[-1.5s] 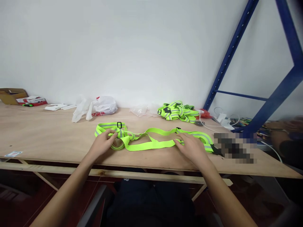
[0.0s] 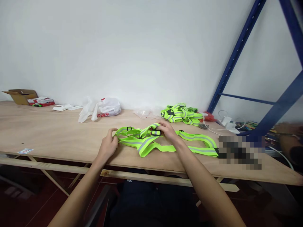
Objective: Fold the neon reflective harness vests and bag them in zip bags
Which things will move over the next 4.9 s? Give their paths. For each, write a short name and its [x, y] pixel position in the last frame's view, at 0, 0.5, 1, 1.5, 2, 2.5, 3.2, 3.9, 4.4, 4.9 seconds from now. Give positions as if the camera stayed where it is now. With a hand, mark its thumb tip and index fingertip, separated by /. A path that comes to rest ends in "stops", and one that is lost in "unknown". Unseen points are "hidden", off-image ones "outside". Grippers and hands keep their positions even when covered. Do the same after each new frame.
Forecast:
neon reflective harness vest: [159, 141] [159, 140] [162, 140] [163, 137] [161, 139] [160, 141] [155, 140] [154, 141] [153, 141] [151, 142]
left hand: [117, 137]/[119, 130] [129, 139]/[126, 131] [150, 140]/[141, 131] [139, 137]/[140, 133] [120, 127]/[122, 128] [120, 148]/[119, 144] [95, 136]/[99, 134] [98, 137]/[92, 146] [95, 133]/[92, 132] [90, 131]/[90, 130]
right hand: [155, 128]/[155, 128] [147, 137]/[149, 137] [145, 118]/[145, 127] [142, 143]/[135, 141] [162, 156]/[159, 147] stops

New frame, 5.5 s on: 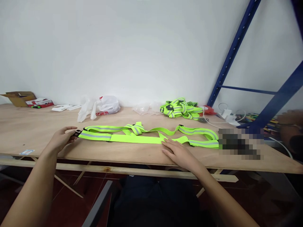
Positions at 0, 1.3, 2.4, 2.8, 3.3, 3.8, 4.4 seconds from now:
left hand: [78, 131]/[78, 129] [85, 130]/[86, 126] [134, 120]/[136, 114] [132, 133]/[131, 123] [116, 138]/[117, 132] [161, 158]/[161, 145] [156, 147]/[157, 143]

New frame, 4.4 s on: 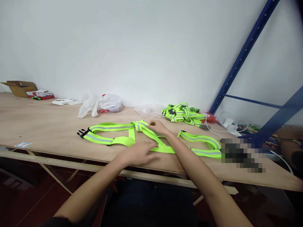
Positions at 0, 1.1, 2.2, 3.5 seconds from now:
left hand: [158, 152]/[158, 146] [140, 122]/[139, 120] [144, 120]/[143, 119] [144, 120]/[144, 120]
right hand: [147, 126]/[150, 127] [155, 120]/[158, 122] [154, 122]/[157, 123] [146, 131]/[145, 124]

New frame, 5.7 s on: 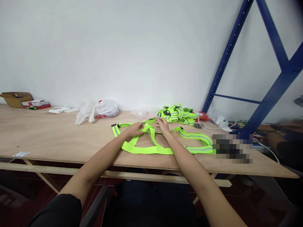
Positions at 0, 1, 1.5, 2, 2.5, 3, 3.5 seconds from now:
neon reflective harness vest: [152, 137] [149, 135] [146, 133] [145, 134] [147, 136] [144, 133] [143, 133]
left hand: [144, 133]/[143, 129] [132, 124]/[131, 121] unknown

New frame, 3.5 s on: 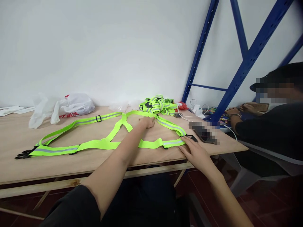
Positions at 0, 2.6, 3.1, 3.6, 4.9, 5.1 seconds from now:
left hand: [155, 122]/[154, 118] [35, 146]/[20, 153] [45, 140]/[33, 144] [36, 139]/[37, 141] [41, 132]/[38, 138] [76, 118]/[72, 117]
right hand: [180, 146]/[179, 138] [184, 137]/[194, 138] [189, 133]/[190, 134] [189, 134]/[188, 129] [188, 125]/[187, 123] [173, 121]/[171, 117]

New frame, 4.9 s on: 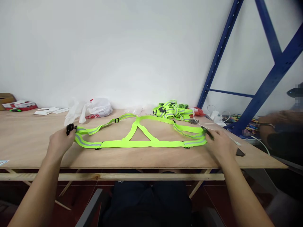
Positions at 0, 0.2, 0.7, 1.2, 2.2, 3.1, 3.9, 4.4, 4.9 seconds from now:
neon reflective harness vest: [138, 131] [138, 131] [143, 134] [145, 135] [147, 135] [148, 136] [147, 138] [149, 138] [150, 136]
left hand: [76, 129]/[73, 134] [102, 119]/[99, 118] [142, 150]/[142, 143] [139, 154]/[142, 146] [145, 148]/[147, 140] [148, 150]/[150, 140] [140, 163]/[142, 144] [117, 156]/[119, 146] [118, 141]/[118, 139]
right hand: [207, 133]/[206, 130] [190, 127]/[188, 123] [158, 148]/[155, 141] [162, 152]/[159, 142] [166, 148]/[162, 138] [166, 150]/[163, 140] [176, 158]/[171, 142] [190, 156]/[184, 145] [198, 140]/[193, 132]

